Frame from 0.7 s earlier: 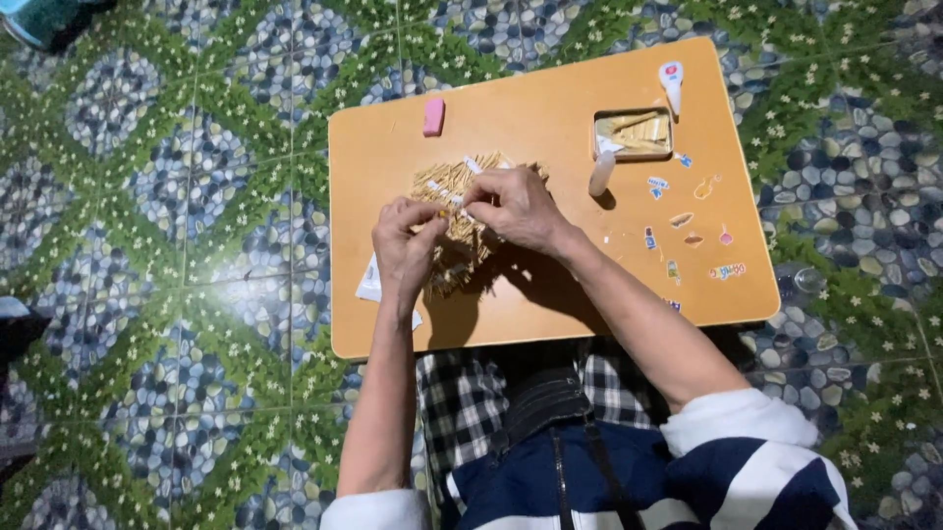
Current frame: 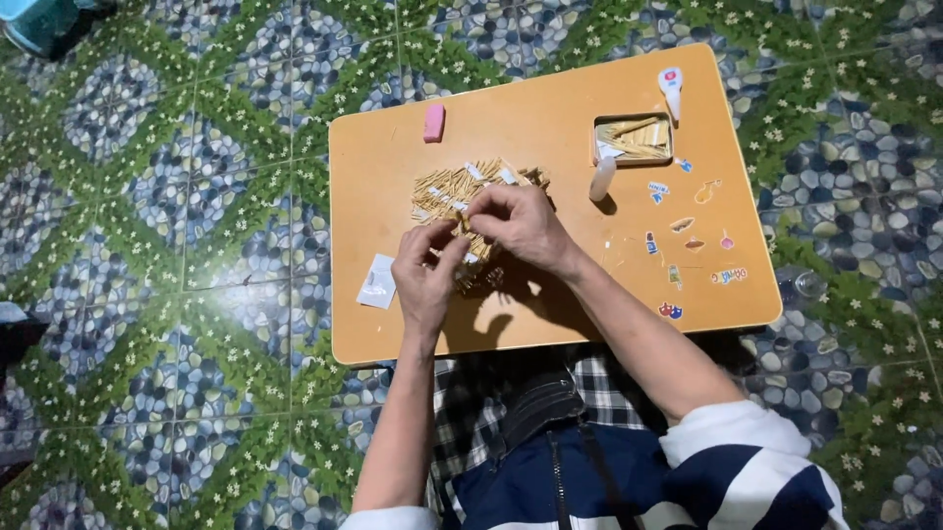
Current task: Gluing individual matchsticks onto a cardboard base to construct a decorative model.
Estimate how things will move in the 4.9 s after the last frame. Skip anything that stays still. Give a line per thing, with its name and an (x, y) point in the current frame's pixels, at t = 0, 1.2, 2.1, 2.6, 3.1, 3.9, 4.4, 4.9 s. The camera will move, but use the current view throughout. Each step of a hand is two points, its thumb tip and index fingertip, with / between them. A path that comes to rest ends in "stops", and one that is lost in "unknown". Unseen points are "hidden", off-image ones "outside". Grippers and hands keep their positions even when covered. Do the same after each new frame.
small cluster of matchsticks: hidden (489, 258) (501, 280) (504, 285) (502, 289) (530, 307) (552, 281) (533, 168)
left hand: (467, 236)/(456, 223) (476, 263)/(472, 256) (493, 290)/(491, 283) (504, 303)/(503, 298) (496, 303)/(499, 299) (516, 325)/(525, 327) (517, 332)/(521, 330) (485, 333)/(488, 332)
right hand: (473, 222)/(469, 219) (500, 241)/(503, 232) (504, 290)/(506, 287) (506, 287)/(512, 282) (512, 282)/(510, 277) (529, 323)/(527, 311) (548, 291)/(558, 289) (537, 170)/(537, 168)

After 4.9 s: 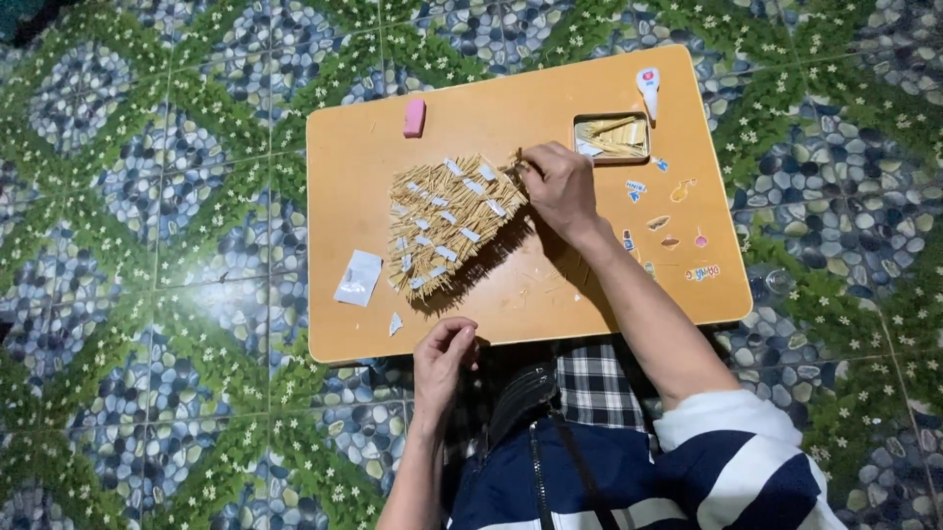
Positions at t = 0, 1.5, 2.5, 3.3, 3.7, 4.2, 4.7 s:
matchstick model with white paper strips: (448, 219) (448, 219) (448, 219) (448, 219) (448, 219) (468, 215) (466, 220)
small cluster of matchsticks: (517, 165) (533, 180) stops
left hand: (469, 329)/(472, 328) (528, 322)/(529, 311) (501, 321)/(504, 327) (501, 328)/(503, 325) (400, 304)/(401, 297) (405, 287)/(408, 288) (408, 297)/(410, 301)
right hand: (521, 168)/(520, 165) (573, 273)/(582, 282) (510, 317)/(520, 326) (518, 314)/(524, 319) (551, 261)/(552, 266) (528, 232)/(522, 233) (528, 227)/(524, 233)

